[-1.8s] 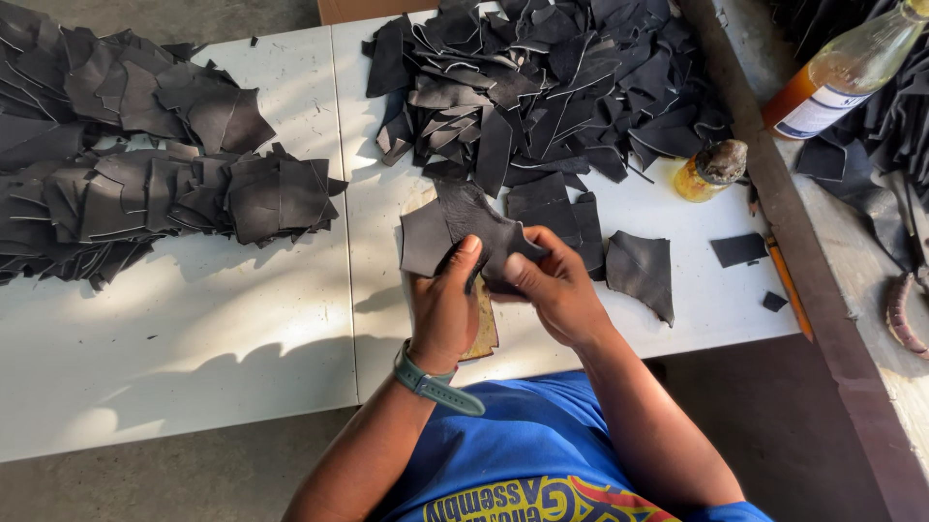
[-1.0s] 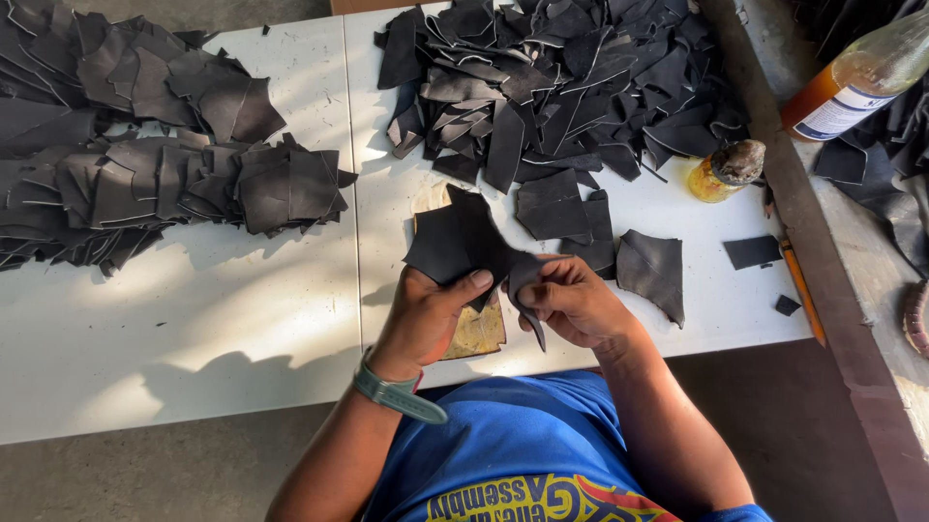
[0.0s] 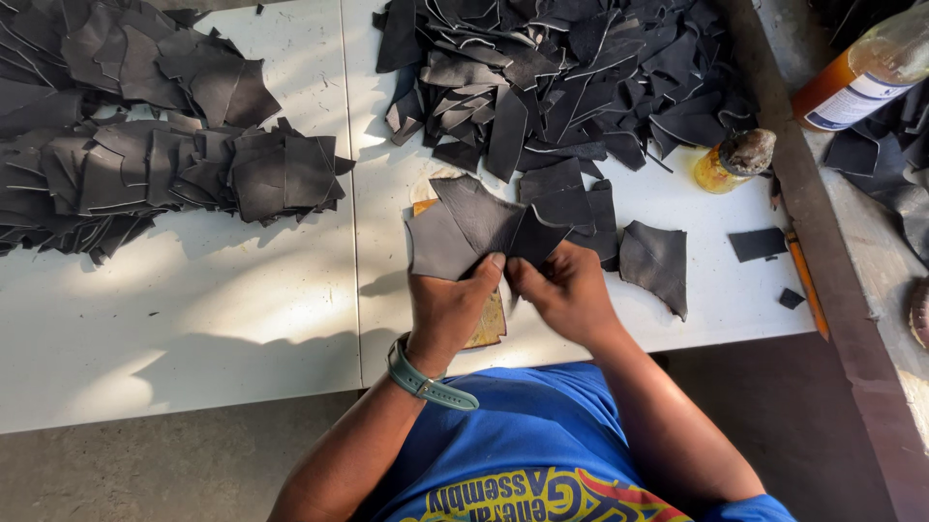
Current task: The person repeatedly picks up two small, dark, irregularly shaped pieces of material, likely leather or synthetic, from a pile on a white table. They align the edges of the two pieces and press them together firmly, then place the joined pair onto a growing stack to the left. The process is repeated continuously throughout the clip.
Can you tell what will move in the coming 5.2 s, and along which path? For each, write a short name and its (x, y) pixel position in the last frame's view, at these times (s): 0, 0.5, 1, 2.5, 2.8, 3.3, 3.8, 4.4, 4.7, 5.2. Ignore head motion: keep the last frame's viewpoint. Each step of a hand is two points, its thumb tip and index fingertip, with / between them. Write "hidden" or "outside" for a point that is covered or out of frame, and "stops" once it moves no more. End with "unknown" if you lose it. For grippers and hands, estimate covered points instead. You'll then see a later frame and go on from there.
wide jagged dark leather piece: (479, 232) (483, 236) (483, 239) (483, 228) (479, 232) (441, 254) (444, 244) (452, 251) (450, 248) (435, 254)
left hand: (499, 257)/(488, 245) (489, 271)/(485, 238) (494, 279)/(479, 253) (493, 277)/(481, 258) (496, 271)/(487, 279) (412, 319)/(401, 297) (445, 280)/(463, 262) (450, 278)/(464, 259) (449, 276)/(464, 254) (398, 244)/(388, 216)
right hand: (510, 264)/(505, 262) (526, 274)/(516, 276) (513, 281)/(511, 282) (516, 278)/(521, 284) (510, 269)/(513, 274) (488, 297)/(489, 259) (476, 306)/(470, 288) (476, 307)/(471, 289) (478, 308)/(472, 293) (473, 312)/(483, 269)

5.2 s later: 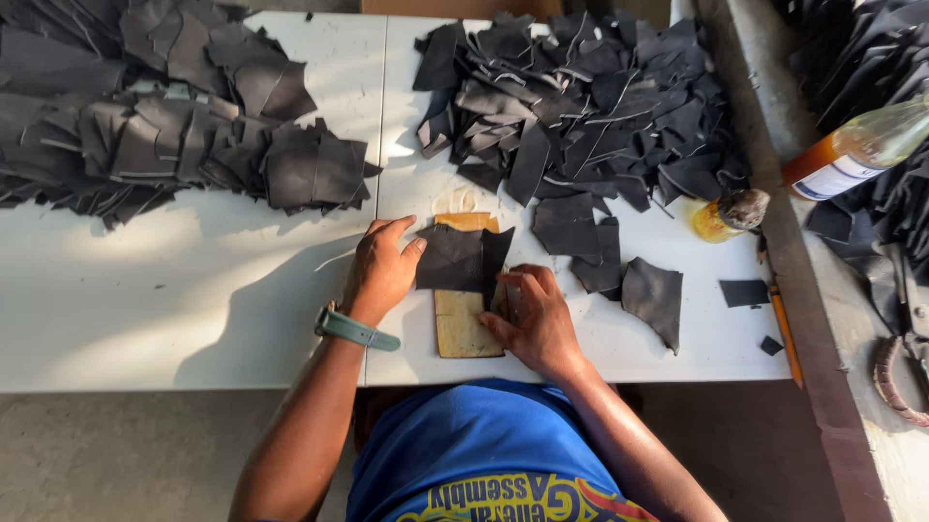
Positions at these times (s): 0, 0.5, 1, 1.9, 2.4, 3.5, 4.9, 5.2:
wide jagged dark leather piece: (463, 258) (473, 276) (474, 283) (474, 275) (469, 249) (319, 173) stops
squarish dark leather piece: (565, 225) (565, 225) (565, 225) (565, 225) (565, 225) (565, 225) (472, 284) (475, 275)
worn yellow rectangular board: (469, 286) (479, 296) (475, 290) (492, 288) stops
left hand: (425, 245)/(420, 218) (441, 287)/(429, 261) (432, 289)/(416, 260) (432, 276)/(412, 264) (428, 256)/(409, 243) (501, 322)/(492, 289) (452, 270)/(452, 263) (455, 262)/(458, 255)
right hand: (488, 317)/(504, 279) (495, 327)/(511, 262) (499, 363)/(518, 285) (502, 360)/(520, 291) (500, 359)/(539, 269) (577, 268)/(603, 251) (578, 327)/(583, 308) (557, 290)/(556, 277)

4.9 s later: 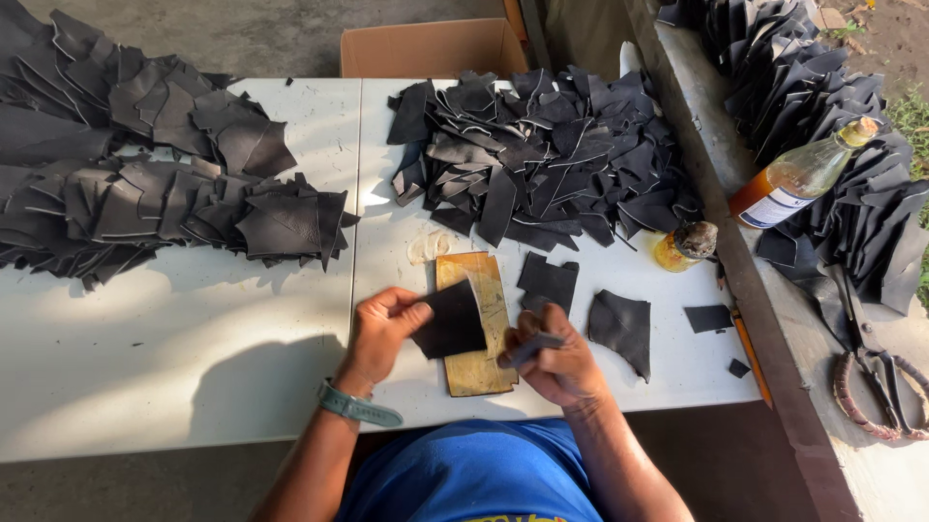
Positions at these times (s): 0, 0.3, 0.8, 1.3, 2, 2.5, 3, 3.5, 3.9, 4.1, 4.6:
squarish dark leather piece: (449, 320) (451, 311) (465, 313) (468, 301) (475, 304) (477, 304) (478, 305) (477, 308) (472, 319) (470, 327) (433, 312)
narrow angular dark leather piece: (533, 345) (520, 338) (519, 335) (532, 304) (535, 293) (538, 291) (537, 292) (536, 297) (527, 297) (522, 296) (512, 296)
worn yellow rectangular board: (476, 323) (476, 323) (476, 323) (472, 300) (486, 308) (491, 309) (491, 312) (486, 317) (479, 328) (479, 331) (449, 323)
left hand: (428, 308)/(427, 301) (430, 300)/(433, 293) (455, 315)/(434, 290) (448, 299)/(451, 271) (454, 298)/(470, 273) (461, 305)/(470, 274) (470, 311)/(469, 273) (459, 298)/(470, 298) (458, 304)/(466, 296) (461, 326)/(467, 312) (427, 314)/(428, 297)
right hand: (549, 355)/(552, 337) (529, 321)/(527, 309) (521, 321)/(521, 316) (529, 300)/(531, 270) (506, 305)/(512, 269) (509, 299)/(512, 269) (512, 300)/(512, 274) (506, 310)/(509, 274) (499, 330)/(499, 284) (497, 326)/(499, 282) (525, 290)/(524, 287)

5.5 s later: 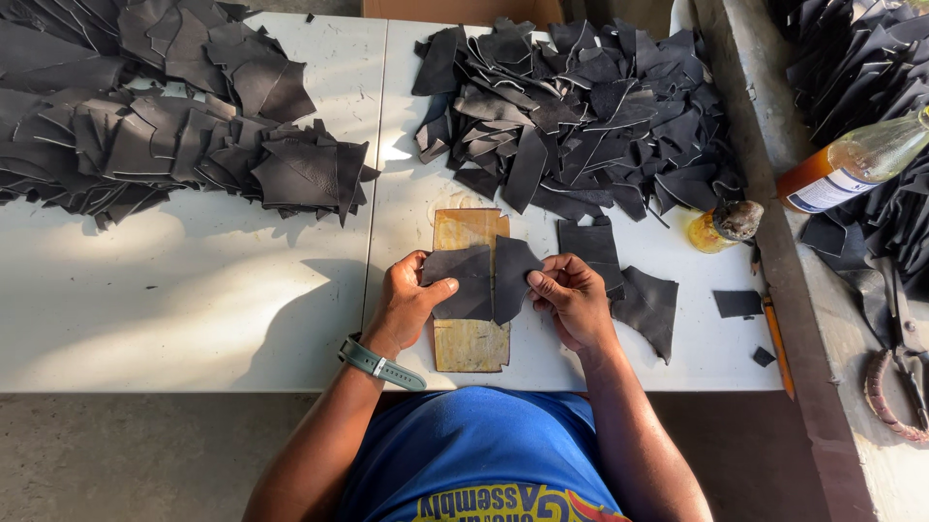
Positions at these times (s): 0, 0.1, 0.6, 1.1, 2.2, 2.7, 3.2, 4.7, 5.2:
squarish dark leather piece: (459, 283) (459, 282) (460, 282) (460, 285) (461, 280) (460, 284) (464, 285) (493, 260) (500, 295)
narrow angular dark leather piece: (512, 277) (512, 276) (514, 279) (513, 283) (513, 280) (509, 283) (512, 274) (547, 257) (550, 299)
left hand: (453, 282)/(450, 266) (453, 282)/(450, 267) (454, 283)/(451, 267) (454, 283)/(453, 268) (455, 280)/(453, 265) (457, 282)/(435, 254) (459, 293)/(461, 265) (519, 298)/(514, 269) (516, 302)/(516, 272)
right hand: (536, 274)/(540, 271) (535, 274)/(539, 271) (536, 275)/(538, 271) (535, 279)/(538, 274) (534, 276)/(538, 272) (520, 282)/(522, 270) (525, 276)/(527, 264) (528, 291)/(530, 285) (538, 307)/(530, 284)

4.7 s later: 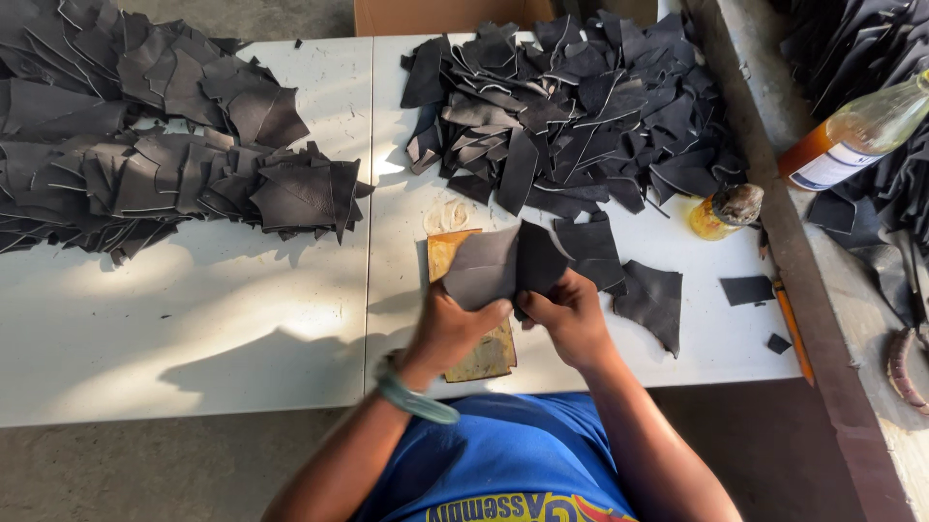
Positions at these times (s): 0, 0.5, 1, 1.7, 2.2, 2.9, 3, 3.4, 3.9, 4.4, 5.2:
squarish dark leather piece: (480, 268) (492, 302) (488, 300) (497, 294) (500, 327) (497, 323) (497, 323) (497, 323) (498, 319) (507, 337) (507, 311)
narrow angular dark leather piece: (539, 260) (542, 302) (539, 300) (539, 299) (549, 335) (544, 320) (544, 320) (544, 318) (542, 316) (540, 333) (535, 297)
left hand: (509, 304)/(503, 275) (507, 308)/(508, 277) (504, 298)/(504, 279) (514, 301)/(508, 276) (511, 297)/(521, 286) (509, 286)/(518, 280) (508, 287)/(515, 282) (508, 286)/(515, 280) (510, 287)/(512, 283) (516, 335)/(516, 327) (508, 297)/(507, 271)
right hand: (522, 295)/(523, 289) (530, 311)/(522, 289) (531, 306)/(522, 280) (524, 299)/(522, 291) (538, 298)/(541, 291) (544, 290)/(539, 284) (539, 292)/(535, 287) (537, 289)/(534, 283) (532, 290)/(528, 282) (536, 328)/(533, 322) (522, 299)/(528, 288)

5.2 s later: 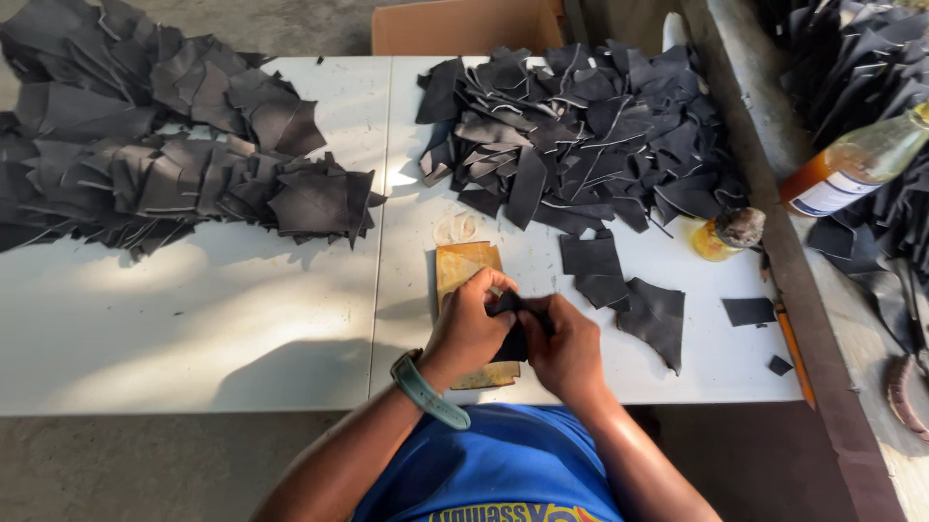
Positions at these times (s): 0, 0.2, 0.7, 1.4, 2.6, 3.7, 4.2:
squarish dark leather piece: (507, 325) (479, 312) (451, 294) (453, 297) (449, 291) (306, 206) (292, 217)
narrow angular dark leather piece: (534, 312) (511, 300) (483, 280) (487, 282) (482, 280) (347, 202) (338, 208)
left hand: (507, 311)/(507, 285) (483, 300)/(474, 254) (459, 334)/(461, 320) (464, 336)/(462, 320) (459, 332)/(460, 308) (300, 195)/(287, 170) (468, 349)/(468, 312)
right hand: (521, 313)/(527, 303) (514, 317)/(538, 261) (482, 335)/(480, 276) (482, 322)/(478, 275) (474, 323)/(471, 268) (488, 371)/(483, 342) (578, 292)/(606, 263)

